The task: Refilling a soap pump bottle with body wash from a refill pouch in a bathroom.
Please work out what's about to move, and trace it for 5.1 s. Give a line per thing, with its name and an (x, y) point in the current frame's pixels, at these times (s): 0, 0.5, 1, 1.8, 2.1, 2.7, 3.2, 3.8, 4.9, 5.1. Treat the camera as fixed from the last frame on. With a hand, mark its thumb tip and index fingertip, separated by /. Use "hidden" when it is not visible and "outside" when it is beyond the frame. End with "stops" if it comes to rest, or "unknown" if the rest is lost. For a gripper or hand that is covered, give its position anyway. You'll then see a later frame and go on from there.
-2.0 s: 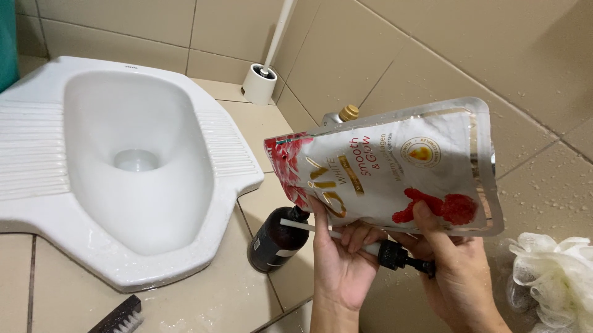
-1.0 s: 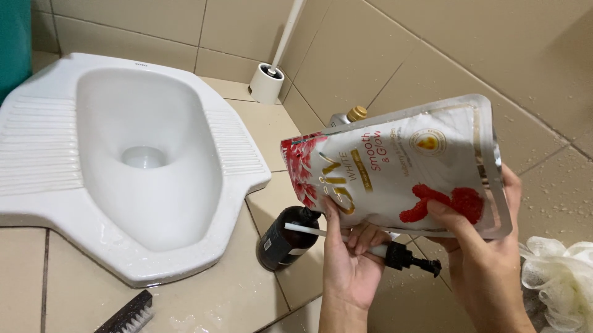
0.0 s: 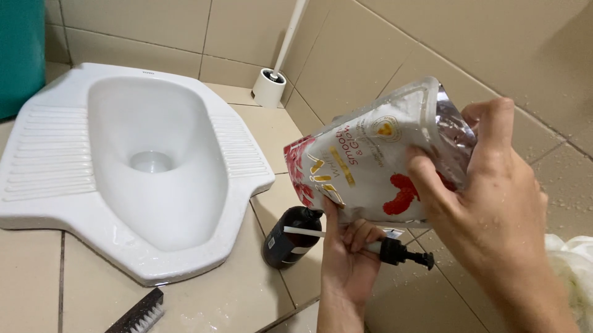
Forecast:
white and red body wash refill pouch: (382, 163) (384, 170) (384, 171) (385, 176) (385, 179) (381, 178) (385, 182) (383, 182) (387, 188) (386, 189)
left hand: (321, 202)/(340, 233) (323, 203)/(341, 228) (314, 198)/(338, 223) (325, 195)/(341, 220) (326, 196)/(342, 219) (322, 194)/(345, 205) (322, 195)/(343, 212) (326, 193)/(349, 202) (326, 200)/(341, 219) (325, 201)/(339, 217)
right hand: (412, 153)/(466, 123) (422, 133)/(471, 125) (440, 137)/(465, 157) (432, 183)/(450, 176) (448, 184)/(448, 185) (446, 186)/(453, 204) (433, 197)/(461, 207) (419, 207)/(444, 187) (438, 217)/(444, 210) (437, 221)/(440, 209)

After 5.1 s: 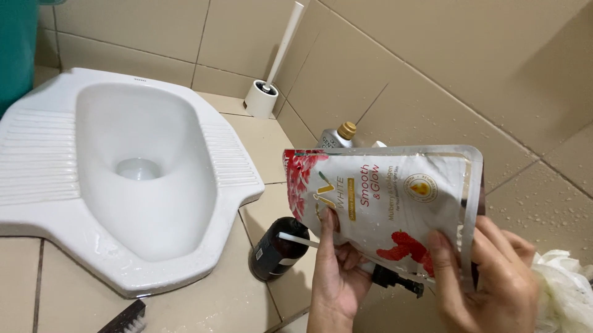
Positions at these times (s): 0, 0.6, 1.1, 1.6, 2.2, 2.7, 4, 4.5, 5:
white and red body wash refill pouch: (385, 203) (381, 207) (384, 206) (382, 205) (394, 210) (406, 210) (410, 208) (408, 210) (404, 209)
left hand: (324, 214)/(338, 231) (323, 215)/(347, 226) (320, 215)/(343, 232) (322, 216)/(341, 231) (304, 212)/(344, 229) (316, 200)/(349, 217) (322, 207)/(362, 201) (321, 209)/(360, 199) (319, 211)/(358, 204)
right hand: (435, 238)/(437, 226) (438, 219)/(456, 236) (436, 217)/(455, 234) (433, 218)/(462, 227) (451, 208)/(454, 200) (471, 215)/(467, 212) (479, 224)/(479, 209) (480, 231)/(483, 220) (472, 231)/(477, 220)

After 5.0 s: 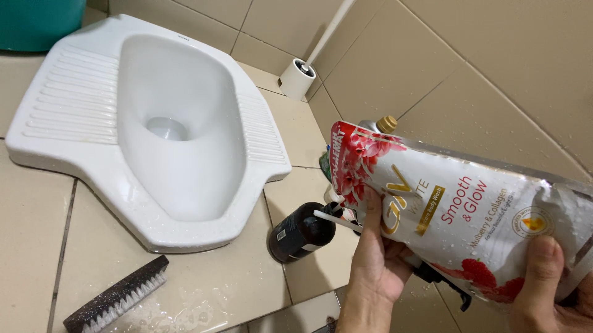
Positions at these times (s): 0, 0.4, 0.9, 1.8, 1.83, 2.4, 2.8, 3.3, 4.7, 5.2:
white and red body wash refill pouch: (460, 211) (454, 213) (460, 213) (447, 214) (446, 213) (447, 217) (451, 221) (450, 224) (454, 228) (445, 222)
black pump head with white tube: (414, 264) (412, 265) (414, 264) (416, 277) (416, 278) (412, 281) (413, 282) (413, 286) (343, 229) (344, 235)
left hand: (365, 197)/(404, 198) (363, 198)/(400, 196) (366, 197)/(402, 196) (369, 197)/(396, 195) (368, 198)/(396, 195) (365, 200)/(394, 199) (367, 200)/(396, 198) (364, 203)/(394, 199) (364, 193)/(391, 190) (360, 200)/(384, 194)
right hand: (540, 247)/(546, 238) (527, 245)/(534, 238) (529, 242)/(537, 235) (539, 245)/(548, 239) (539, 246)/(549, 239) (547, 252)/(559, 244) (546, 256)/(556, 247) (542, 258)/(557, 249) (537, 263)/(553, 253) (528, 253)/(537, 250)

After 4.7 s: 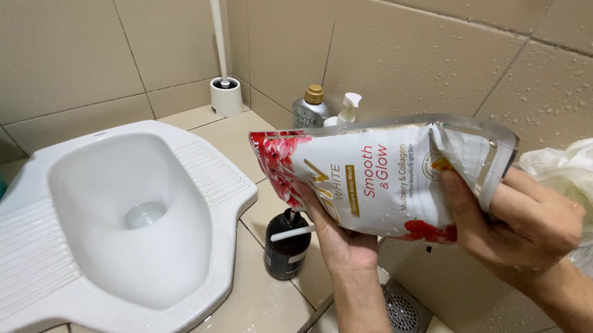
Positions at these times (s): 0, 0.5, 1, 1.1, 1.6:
white and red body wash refill pouch: (380, 178) (375, 174) (369, 166) (369, 165) (368, 161)
black pump head with white tube: (301, 231) (307, 234) (386, 226) (387, 225) (394, 224)
right hand: (450, 174)/(456, 160) (444, 166)/(450, 158) (444, 155)/(449, 143) (438, 154)/(445, 136) (444, 148)/(441, 136)

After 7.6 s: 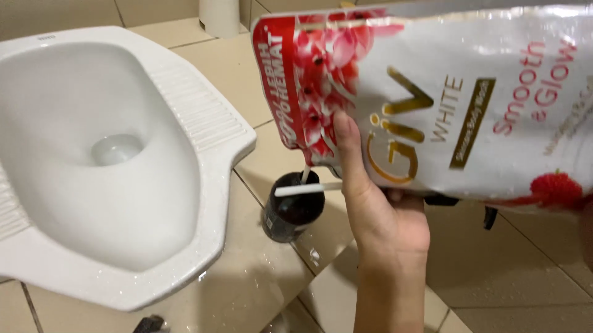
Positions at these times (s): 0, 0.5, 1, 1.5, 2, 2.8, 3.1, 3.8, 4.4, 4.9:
white and red body wash refill pouch: (454, 111) (460, 121) (497, 148) (454, 117) (471, 121) (466, 124) (472, 124) (471, 128) (467, 129) (462, 129)
black pump head with white tube: (434, 199) (426, 208) (434, 242) (415, 212) (427, 216) (417, 207) (419, 208) (421, 213) (422, 214) (432, 211)
left hand: (336, 127)/(359, 111) (327, 142)/(356, 119) (326, 166)/(364, 139) (310, 141)/(350, 115) (324, 140)/(370, 125) (323, 135)/(360, 114) (325, 137)/(359, 111) (325, 137)/(361, 111) (326, 137)/(359, 115) (319, 145)/(355, 117)

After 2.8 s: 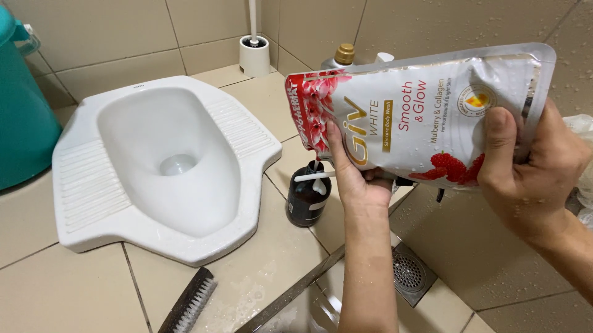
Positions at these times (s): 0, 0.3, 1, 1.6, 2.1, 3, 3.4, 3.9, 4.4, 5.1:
black pump head with white tube: (397, 180) (397, 180) (398, 183) (399, 184) (404, 181) (405, 180) (403, 181) (325, 177) stops
right hand: (493, 118)/(499, 118) (498, 115)/(501, 111) (499, 117)/(501, 111) (491, 118)/(499, 112) (501, 111)/(509, 105) (499, 110)/(507, 128) (493, 108)/(494, 104) (489, 104)/(490, 98) (487, 108)/(491, 108) (489, 109)/(489, 99)

